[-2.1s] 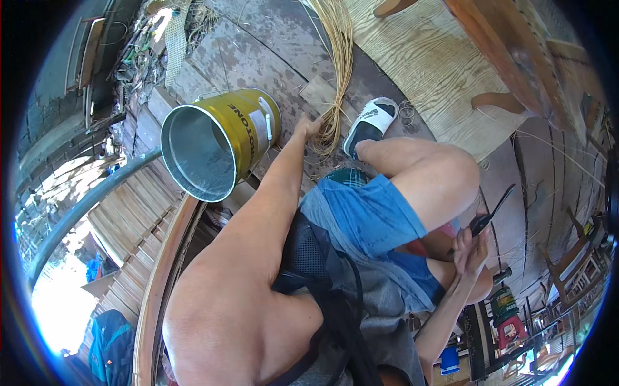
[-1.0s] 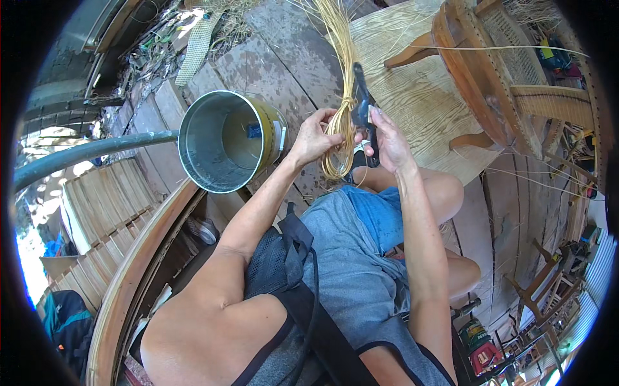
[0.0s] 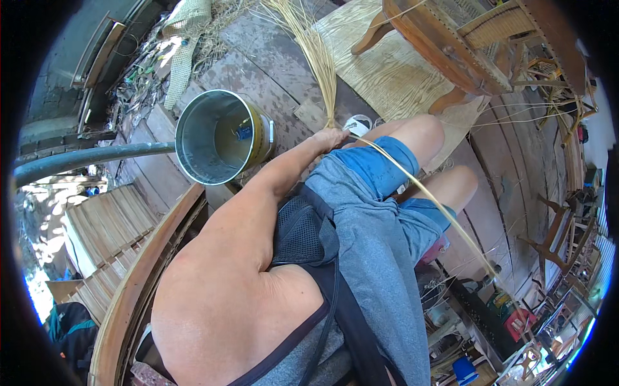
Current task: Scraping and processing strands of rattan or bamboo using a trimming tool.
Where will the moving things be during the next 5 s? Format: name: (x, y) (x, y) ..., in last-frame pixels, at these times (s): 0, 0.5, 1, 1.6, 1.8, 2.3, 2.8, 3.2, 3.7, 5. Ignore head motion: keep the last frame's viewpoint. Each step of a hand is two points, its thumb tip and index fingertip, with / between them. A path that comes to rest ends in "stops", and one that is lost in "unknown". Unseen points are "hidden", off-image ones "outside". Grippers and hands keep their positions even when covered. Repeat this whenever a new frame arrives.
tied bundle of rattan strands: (324, 72) (360, 50) stops
black spokeshave trimming tool: (486, 222) (517, 275) (482, 218) (468, 208) (481, 209) (510, 230) (456, 248) (475, 231) (494, 300) (565, 291)
single long rattan strand: (426, 191) (470, 150) (467, 209) (458, 200) (461, 197) (476, 208) (490, 208) (478, 213) (502, 213) (491, 152)
left hand: (341, 147)/(349, 136) (445, 163)/(448, 161) (458, 203)/(454, 202) (451, 192)/(459, 193) (446, 187)/(444, 186) (444, 191)/(440, 193) (460, 206)/(465, 209) (454, 206)/(459, 209) (464, 103)/(474, 103) (327, 77)/(330, 75)
right hand: (584, 276)/(584, 257) (532, 265)/(531, 255) (490, 227)/(479, 215) (475, 214)/(463, 205) (488, 217)/(478, 205) (516, 236)/(508, 224) (460, 254)/(452, 248) (480, 238)/(478, 226) (507, 304)/(506, 284) (580, 292)/(580, 285)

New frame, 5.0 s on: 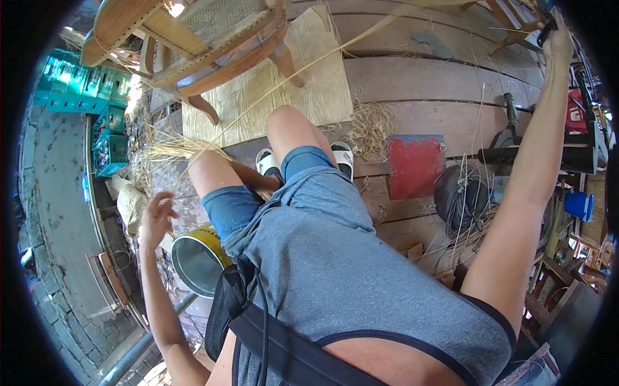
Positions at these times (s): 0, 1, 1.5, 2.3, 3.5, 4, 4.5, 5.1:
black spokeshave trimming tool: (547, 31) (458, 56) (479, 105) (342, 160) (349, 173) (341, 159) (311, 150) (338, 133)
single long rattan strand: (314, 62) (311, 111) (357, 105) (347, 172) (353, 183) (334, 173) (305, 172) (302, 187)
left hand: (170, 202)/(173, 196) (180, 196)/(183, 196) (248, 137)/(252, 138) (346, 168)/(340, 167) (343, 184)/(335, 188) (319, 180)/(313, 186) (281, 194)/(278, 200) (253, 241)/(252, 242)

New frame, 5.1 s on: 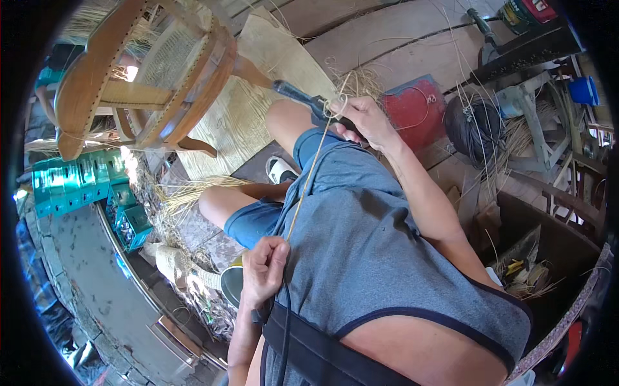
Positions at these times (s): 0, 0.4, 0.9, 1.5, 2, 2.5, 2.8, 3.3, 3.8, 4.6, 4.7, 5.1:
black spokeshave trimming tool: (322, 109) (356, 57) (313, 122) (350, 81) (338, 81) (313, 126) (314, 126) (329, 93) (334, 69) (287, 110) (293, 111) (315, 100)
single long rattan strand: (309, 174) (304, 114) (321, 133) (332, 132) (332, 114) (338, 104) (324, 139) (316, 151) (302, 168) (299, 123) (306, 123) (317, 122)
left hand: (284, 245)/(283, 247) (254, 280)/(255, 281) (315, 145)/(311, 153) (305, 181)/(301, 185) (317, 139)/(325, 140) (321, 139)/(325, 148) (320, 148)/(316, 157) (291, 207)/(290, 209) (261, 261)/(261, 264) (299, 129)/(305, 136) (302, 129)/(311, 137) (307, 143)/(310, 152)
right hand: (333, 104)/(332, 119) (362, 58)/(359, 72) (325, 118)/(330, 136) (364, 77)/(361, 90) (349, 82)/(345, 94) (328, 122)/(330, 132) (333, 121)/(331, 130) (346, 84)/(346, 101) (348, 59)/(345, 72) (299, 105)/(302, 113) (304, 107)/(309, 119) (325, 96)/(326, 115)

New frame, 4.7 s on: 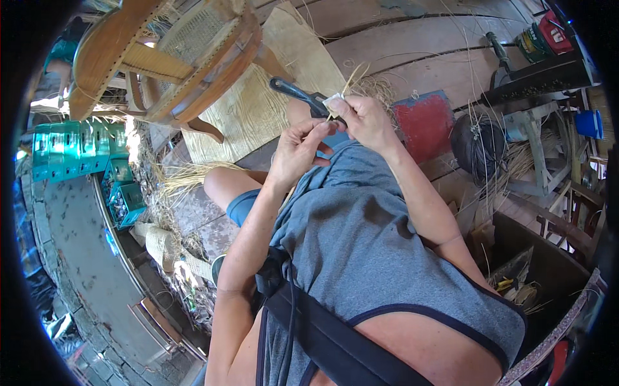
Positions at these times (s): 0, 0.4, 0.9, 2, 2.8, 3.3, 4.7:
black spokeshave trimming tool: (320, 104) (340, 97) (363, 64) (319, 111) (354, 75) (370, 50) (375, 56)
single long rattan strand: (331, 118) (341, 118) (330, 137) (332, 119) (326, 149) (312, 160) (338, 139)
left hand: (327, 123)/(334, 132) (329, 138)/(329, 146) (288, 208)/(292, 211) (331, 123)/(325, 134) (282, 221)/(281, 227) (241, 277)/(240, 284) (289, 220)/(287, 224)
right hand: (332, 101)/(334, 115) (351, 95)/(349, 114) (376, 58)/(369, 70) (333, 107)/(338, 119) (363, 73)/(360, 87) (384, 44)/(380, 57) (388, 54)/(381, 65)

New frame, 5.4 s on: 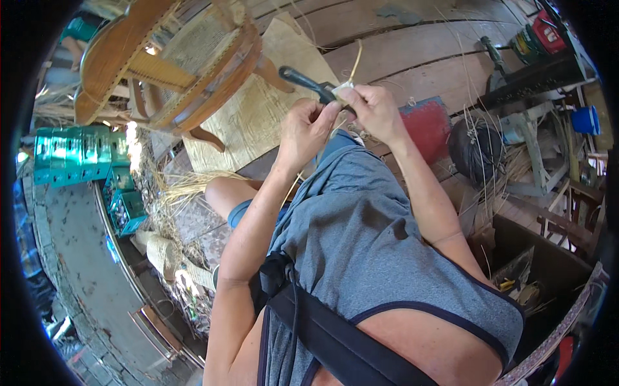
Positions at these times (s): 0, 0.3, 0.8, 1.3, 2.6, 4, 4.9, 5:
black spokeshave trimming tool: (329, 94) (332, 102) (359, 79) (357, 64) (423, 4) (414, 101) (381, 103) (389, 91)
single long rattan strand: (339, 111) (343, 112) (344, 127) (337, 113) (266, 144) (396, 101) (362, 111) (359, 124)
left hand: (334, 110)/(328, 117) (342, 119)/(342, 128) (318, 178)/(315, 184) (306, 145)/(288, 125) (217, 269)/(221, 278) (382, 106)/(377, 107) (347, 137)/(350, 135) (339, 142)/(341, 138)
right hand: (344, 90)/(342, 100) (346, 96)/(344, 109) (369, 74)/(365, 86) (372, 60)/(364, 66) (423, 7)/(418, 19) (423, 103)/(405, 99) (389, 96)/(369, 100) (402, 83)/(384, 87)

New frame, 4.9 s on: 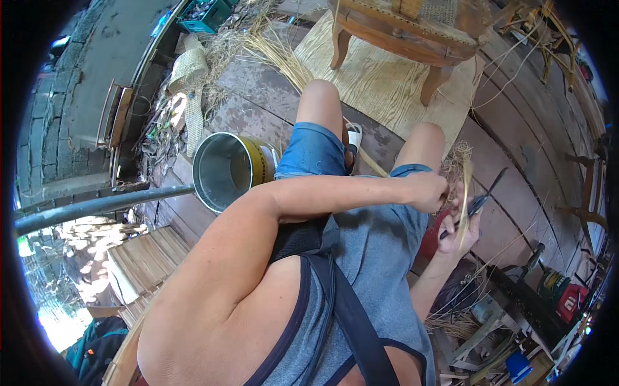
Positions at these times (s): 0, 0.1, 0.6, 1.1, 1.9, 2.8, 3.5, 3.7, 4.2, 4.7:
black spokeshave trimming tool: (476, 205) (486, 204) (584, 256) (459, 216) (550, 211) (423, 182) (432, 164) (449, 158) (438, 148) (396, 147)
single long rattan strand: (464, 193) (451, 195) (485, 151) (448, 211) (471, 162) (433, 193) (412, 180) (414, 182) (382, 167) (401, 164)
left hand: (440, 194)/(440, 193) (431, 188)/(432, 186) (305, 49)/(308, 50) (440, 212)/(438, 214) (394, 157)/(394, 161) (422, 192)/(417, 188) (394, 185)/(390, 185) (370, 197)/(365, 196) (336, 175)/(335, 156) (390, 167)/(384, 172)
right hand: (485, 208)/(473, 193) (497, 213)/(487, 199) (589, 266)/(589, 261) (470, 225)/(462, 212) (554, 215)/(546, 206) (428, 190)/(417, 200) (438, 173)/(424, 184) (455, 171)/(440, 185) (453, 160)/(437, 172) (410, 160)/(400, 168)

